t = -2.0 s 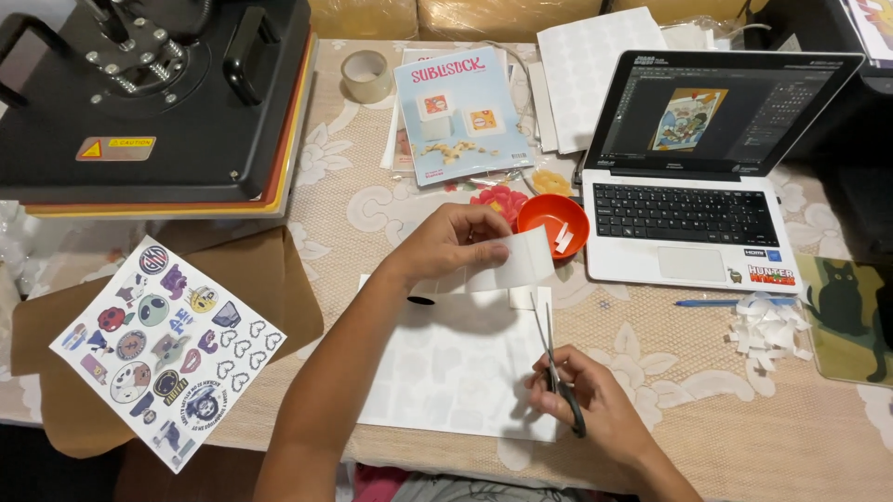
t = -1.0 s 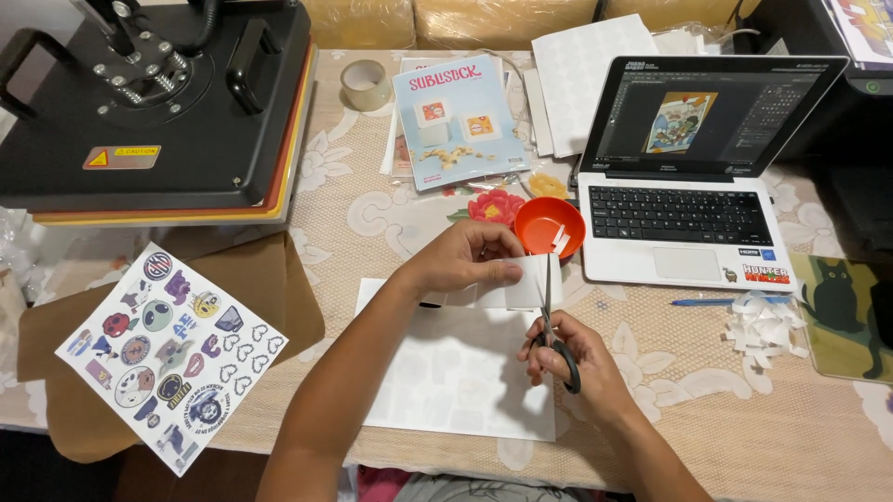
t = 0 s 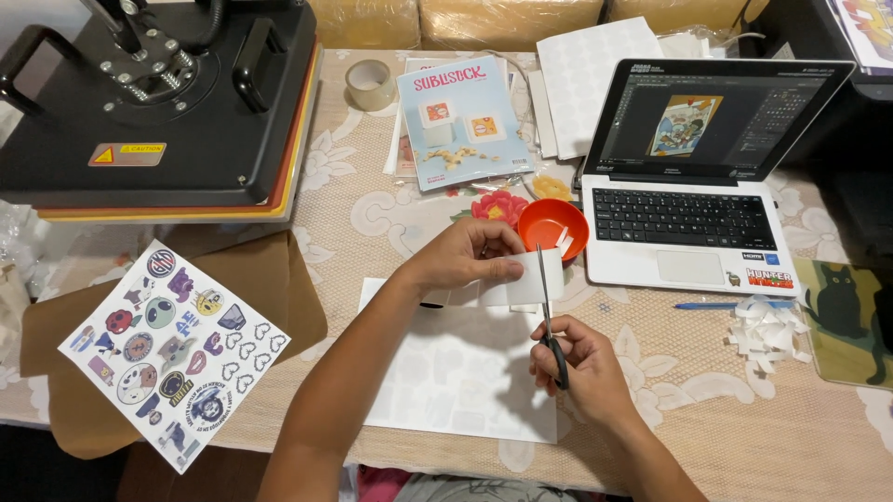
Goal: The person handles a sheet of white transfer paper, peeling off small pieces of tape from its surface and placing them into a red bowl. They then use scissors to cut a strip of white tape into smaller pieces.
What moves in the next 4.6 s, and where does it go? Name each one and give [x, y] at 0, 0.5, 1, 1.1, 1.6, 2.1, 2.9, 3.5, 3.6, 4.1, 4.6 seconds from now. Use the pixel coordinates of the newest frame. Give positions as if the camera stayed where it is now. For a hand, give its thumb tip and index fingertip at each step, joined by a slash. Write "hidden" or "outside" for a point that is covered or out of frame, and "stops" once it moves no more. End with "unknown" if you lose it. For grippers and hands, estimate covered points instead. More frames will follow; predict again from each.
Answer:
black-handled scissors: [548, 328] [555, 321] [575, 276] [580, 276] [560, 357] [549, 335] [545, 324] [542, 320] [540, 320] [541, 316] [554, 284]
left hand: [524, 271]/[522, 262] [522, 274]/[522, 263] [520, 287]/[528, 269] [516, 288]/[523, 274] [507, 263]/[514, 257] [515, 272]/[520, 265] [519, 274]/[520, 268] [518, 270]/[521, 264] [518, 269]/[520, 265] [520, 283]/[526, 275] [522, 276]/[526, 265]
right hand: [533, 348]/[535, 343] [537, 343]/[537, 332] [532, 296]/[559, 276] [536, 293]/[563, 274] [545, 385]/[546, 368] [531, 358]/[531, 351] [529, 344]/[531, 341] [526, 343]/[528, 338] [525, 342]/[529, 337] [525, 337]/[530, 334] [522, 306]/[542, 283]

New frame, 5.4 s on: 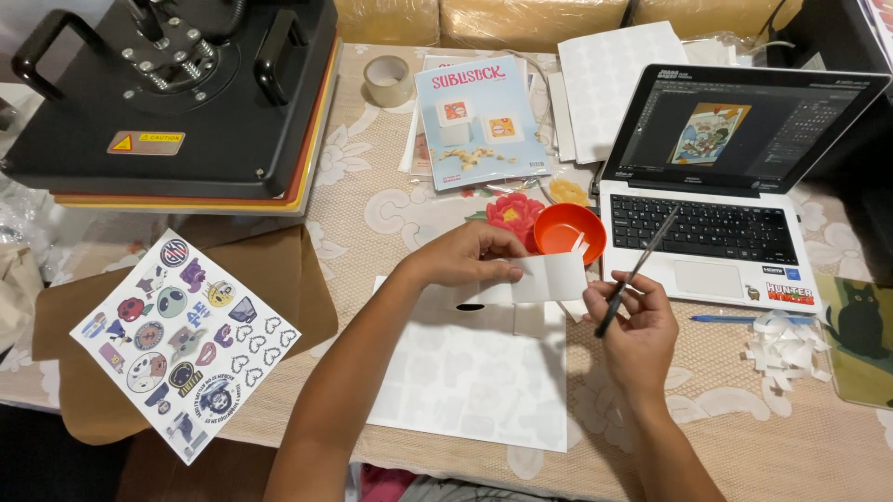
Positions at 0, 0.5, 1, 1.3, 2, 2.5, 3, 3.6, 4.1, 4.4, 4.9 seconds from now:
black-handled scissors: [629, 278] [589, 359] [560, 322] [560, 317] [558, 317] [558, 316] [562, 293] [595, 276] [559, 360] [552, 335] [552, 332]
white tape strip: [530, 280] [521, 270] [520, 276] [518, 278] [517, 276] [511, 280] [512, 284] [523, 278] [523, 273] [519, 279] [519, 283]
right hand: [582, 296]/[612, 278] [578, 390]/[577, 384] [544, 340]/[544, 343] [542, 339]/[542, 337] [537, 343]/[543, 336] [538, 340]/[545, 338] [534, 313]/[545, 304] [558, 297]/[573, 295] [539, 382]/[547, 383] [532, 354]/[538, 358] [531, 344]/[536, 354]

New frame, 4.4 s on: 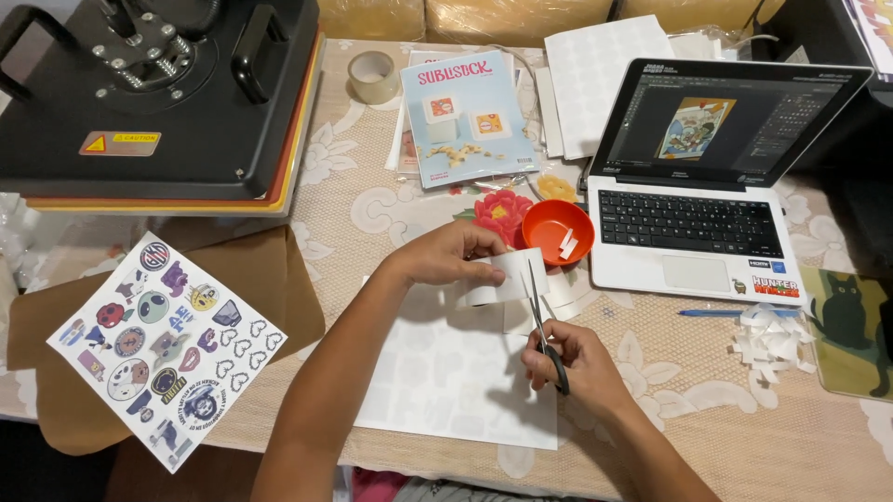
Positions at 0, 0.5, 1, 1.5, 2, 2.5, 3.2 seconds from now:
black-handled scissors: [541, 335] [541, 332] [541, 329] [538, 325] [538, 323] [558, 314] [580, 275]
right hand: [521, 354]/[528, 358] [520, 345]/[526, 354] [519, 348]/[527, 353] [517, 346]/[526, 350] [516, 343]/[525, 349] [531, 330]/[536, 332] [544, 300]/[552, 295]

